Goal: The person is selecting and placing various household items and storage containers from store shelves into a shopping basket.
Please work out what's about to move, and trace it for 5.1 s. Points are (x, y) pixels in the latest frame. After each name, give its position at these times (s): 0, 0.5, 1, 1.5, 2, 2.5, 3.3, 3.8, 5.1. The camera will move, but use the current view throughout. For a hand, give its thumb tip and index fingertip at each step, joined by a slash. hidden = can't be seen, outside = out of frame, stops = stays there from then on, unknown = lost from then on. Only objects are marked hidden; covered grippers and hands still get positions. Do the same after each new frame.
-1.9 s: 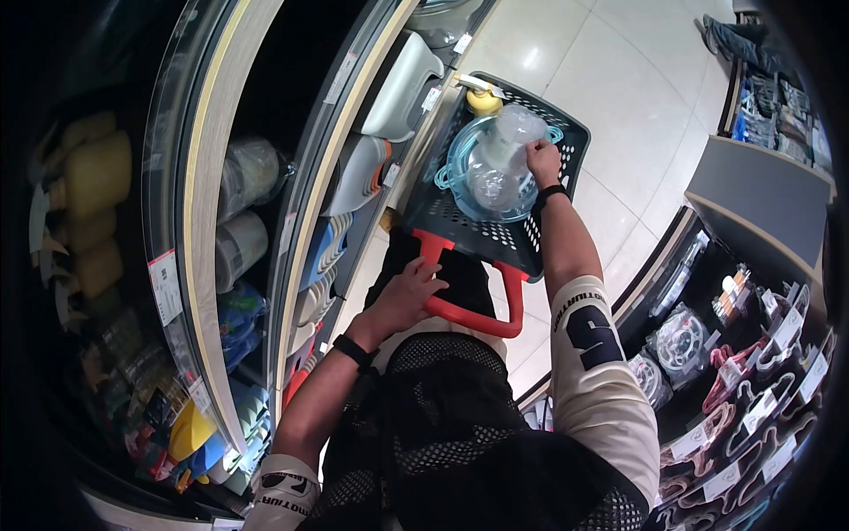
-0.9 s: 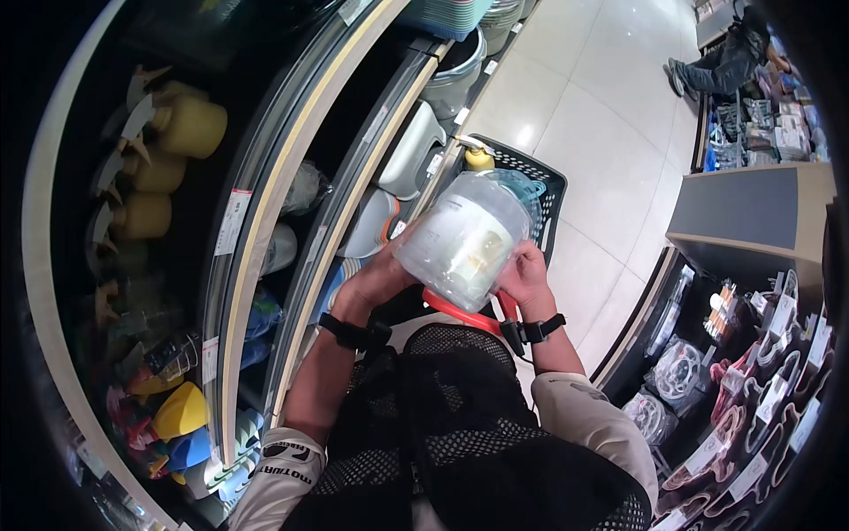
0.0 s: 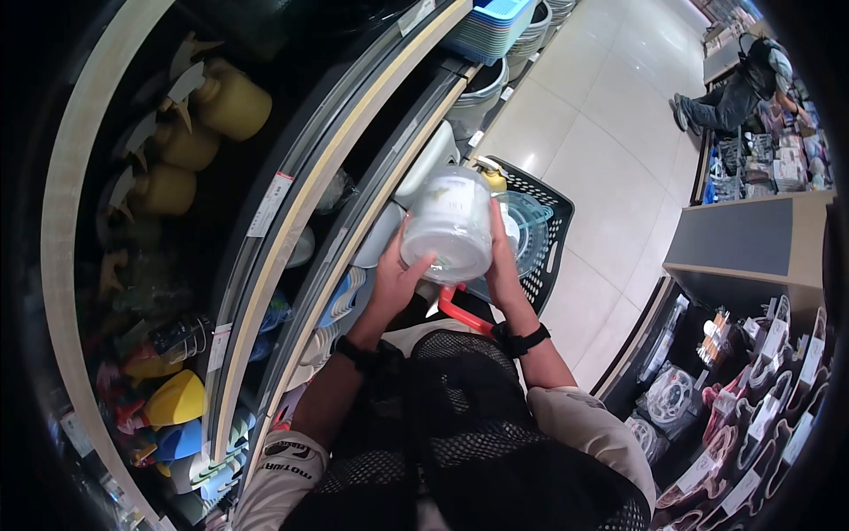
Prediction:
wide clear plastic container: (450, 224) (417, 190) (381, 137) (370, 143) (366, 134) stops
tall clear plastic container: (499, 243) (499, 243) (499, 243) (499, 243) (499, 243) (498, 239) (496, 240) (510, 221) (480, 137)
left hand: (436, 259)/(414, 217) (400, 230)/(373, 196) (410, 271)/(384, 227) (439, 300)/(430, 262) (477, 319)/(474, 296) (477, 305)/(473, 297) (476, 304)/(472, 298) (463, 253)/(463, 255) (451, 298)/(440, 239)
right hand: (495, 230)/(498, 202) (443, 194)/(449, 170) (380, 120)/(382, 113) (375, 125)/(385, 118) (516, 268)/(525, 270) (501, 248)/(518, 233) (506, 247)/(510, 248) (522, 245)/(527, 245) (516, 143)/(510, 140)

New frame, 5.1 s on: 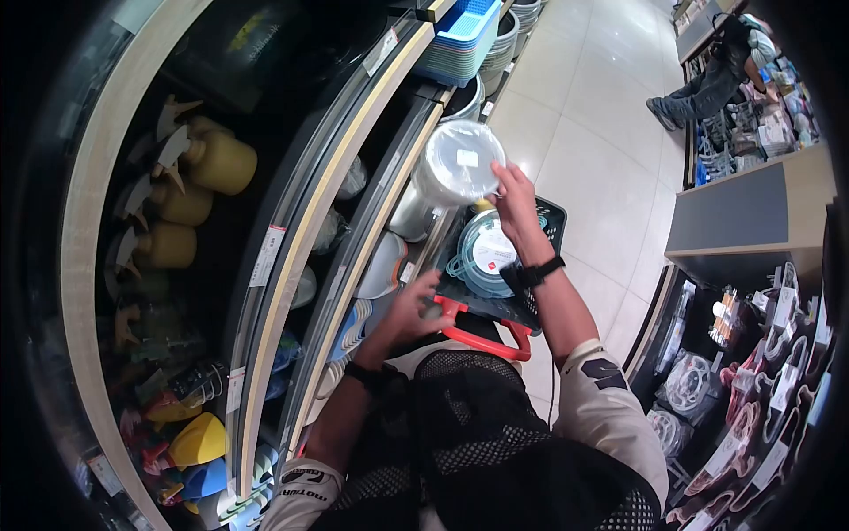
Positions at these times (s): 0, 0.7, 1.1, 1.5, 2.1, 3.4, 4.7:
tall clear plastic container: (458, 165) (385, 130) (384, 130) (376, 116) (387, 109) stops
left hand: (449, 323)/(432, 268) (464, 360)/(464, 329) (465, 361)/(465, 328) (469, 362)/(471, 332) (466, 347)/(469, 323) (465, 343)/(473, 322) (467, 336)/(469, 319)
right hand: (493, 165)/(488, 162) (381, 98)/(388, 93) (387, 106)/(397, 97) (396, 98)/(379, 96) (508, 278)/(505, 282) (523, 288)/(531, 287) (475, 191)/(477, 186)

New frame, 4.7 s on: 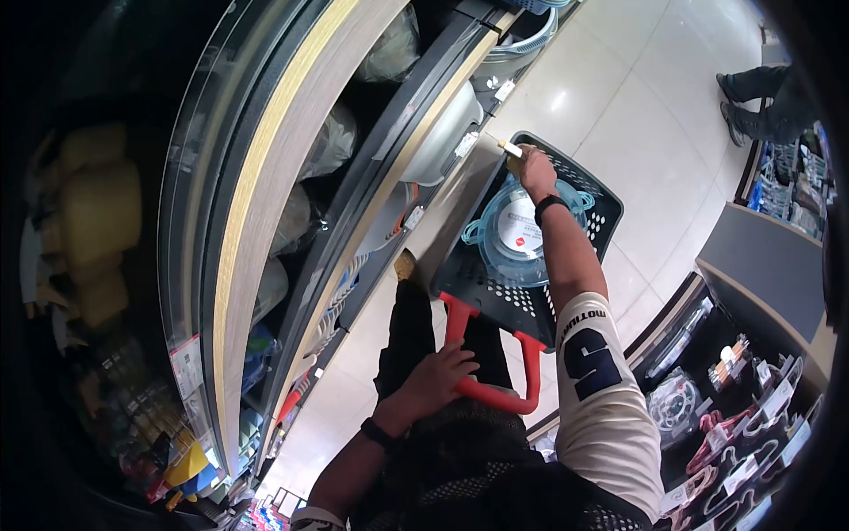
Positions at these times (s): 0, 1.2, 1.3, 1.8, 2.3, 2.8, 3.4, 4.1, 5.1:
yellow spray bottle: (517, 161) (390, 452) (349, 481) (162, 475) (129, 397) (115, 333) stops
left hand: (469, 389)/(475, 367) (327, 508)/(347, 442) (299, 519)/(310, 459) (231, 506)/(233, 484) (331, 490)/(333, 453) (341, 482)/(348, 449) (444, 404)/(474, 395) (443, 408)/(478, 392) (454, 406)/(481, 386)
right hand: (519, 158)/(522, 151) (426, 490)/(441, 437) outside/(370, 486) (187, 505)/(126, 488) (132, 385)/(106, 349) (151, 475)/(122, 461) unknown

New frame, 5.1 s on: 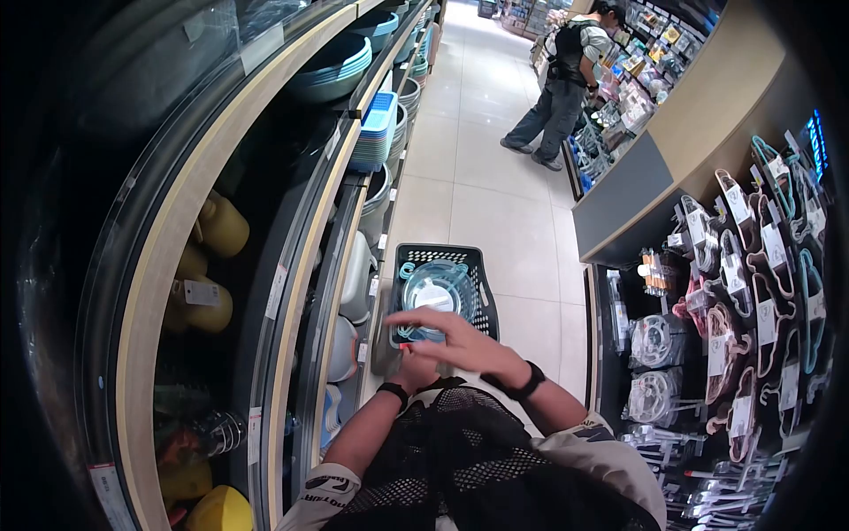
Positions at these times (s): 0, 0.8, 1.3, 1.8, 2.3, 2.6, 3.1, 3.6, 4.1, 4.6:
stack of translucent blue basins: (436, 297) (444, 295) (465, 266) (477, 234) (470, 205) (460, 190) (462, 177) (470, 164) (476, 152) (472, 139)
dark shopping basket with red handle: (443, 300) (443, 298) (449, 278) (455, 253) (456, 229) (454, 216) (455, 203) (458, 191) (460, 180) (459, 168)
left hand: (443, 370)/(446, 341) (447, 360)/(446, 348) (453, 336)/(446, 333) (455, 297)/(445, 293) (459, 260)/(446, 260) (459, 241)/(454, 242) (459, 219)/(455, 220) (460, 205)/(454, 206) (463, 191)/(457, 192) (465, 175)/(458, 175)
right hand: (416, 347)/(395, 320) (458, 358)/(462, 350) (461, 336)/(467, 334) (464, 294)/(464, 292) (466, 259)/(468, 259) (468, 241)/(471, 242) (466, 222)/(471, 224) (468, 205)/(471, 207) (471, 191)/(473, 195) (472, 174)/(474, 178)

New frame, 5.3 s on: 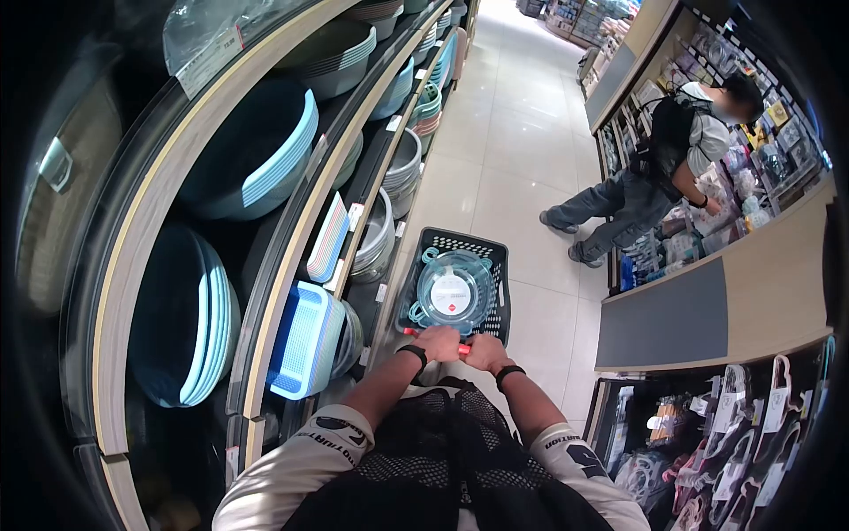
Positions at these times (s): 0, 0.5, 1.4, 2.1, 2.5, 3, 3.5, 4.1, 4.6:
stack of translucent blue basins: (454, 292) (454, 276) (476, 236) (482, 214) (480, 185) (480, 160) (485, 146) (495, 132) (500, 117)
dark shopping basket with red handle: (456, 288) (457, 273) (476, 237) (482, 214) (482, 184) (482, 158) (487, 145) (495, 131) (500, 117)
left hand: (451, 353)/(448, 347) (456, 338)/(452, 332) (463, 292)/(456, 288) (471, 264)/(465, 261) (480, 230)/(475, 228) (486, 199)/(483, 198) (487, 182)/(484, 182) (492, 162)/(489, 161) (492, 144)/(489, 145)
right hand: (460, 355)/(466, 350) (463, 341)/(470, 336) (472, 293)/(477, 294) (480, 266)/(484, 267) (488, 233)/(491, 234) (493, 206)/(497, 208) (494, 188)/(499, 192) (498, 166)/(503, 171) (499, 145)/(504, 151)

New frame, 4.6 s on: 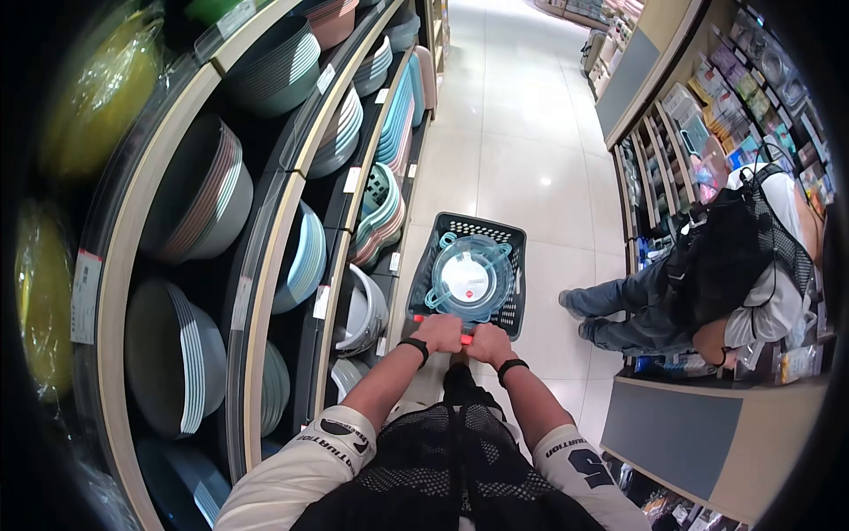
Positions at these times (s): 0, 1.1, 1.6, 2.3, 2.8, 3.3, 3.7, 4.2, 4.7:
stack of translucent blue basins: (470, 277) (481, 209) (474, 180) (484, 149) (499, 126) (505, 113) (505, 99) (501, 81) (500, 68)
dark shopping basket with red handle: (470, 276) (480, 206) (476, 178) (486, 147) (497, 124) (503, 111) (503, 98) (501, 79) (501, 67)
left hand: (454, 344)/(450, 338) (470, 266)/(468, 264) (477, 233)/(475, 234) (481, 194)/(477, 194) (483, 161)/(478, 162) (486, 145)/(481, 147) (491, 128)/(486, 129) (497, 104)/(491, 107) (497, 89)/(493, 92)
right hand: (463, 345)/(473, 341) (483, 266)/(489, 266) (484, 239)/(495, 241) (490, 196)/(496, 200) (491, 161)/(498, 167) (496, 142)/(501, 146) (498, 125)/(503, 130) (501, 103)/(504, 107) (502, 88)/(508, 92)

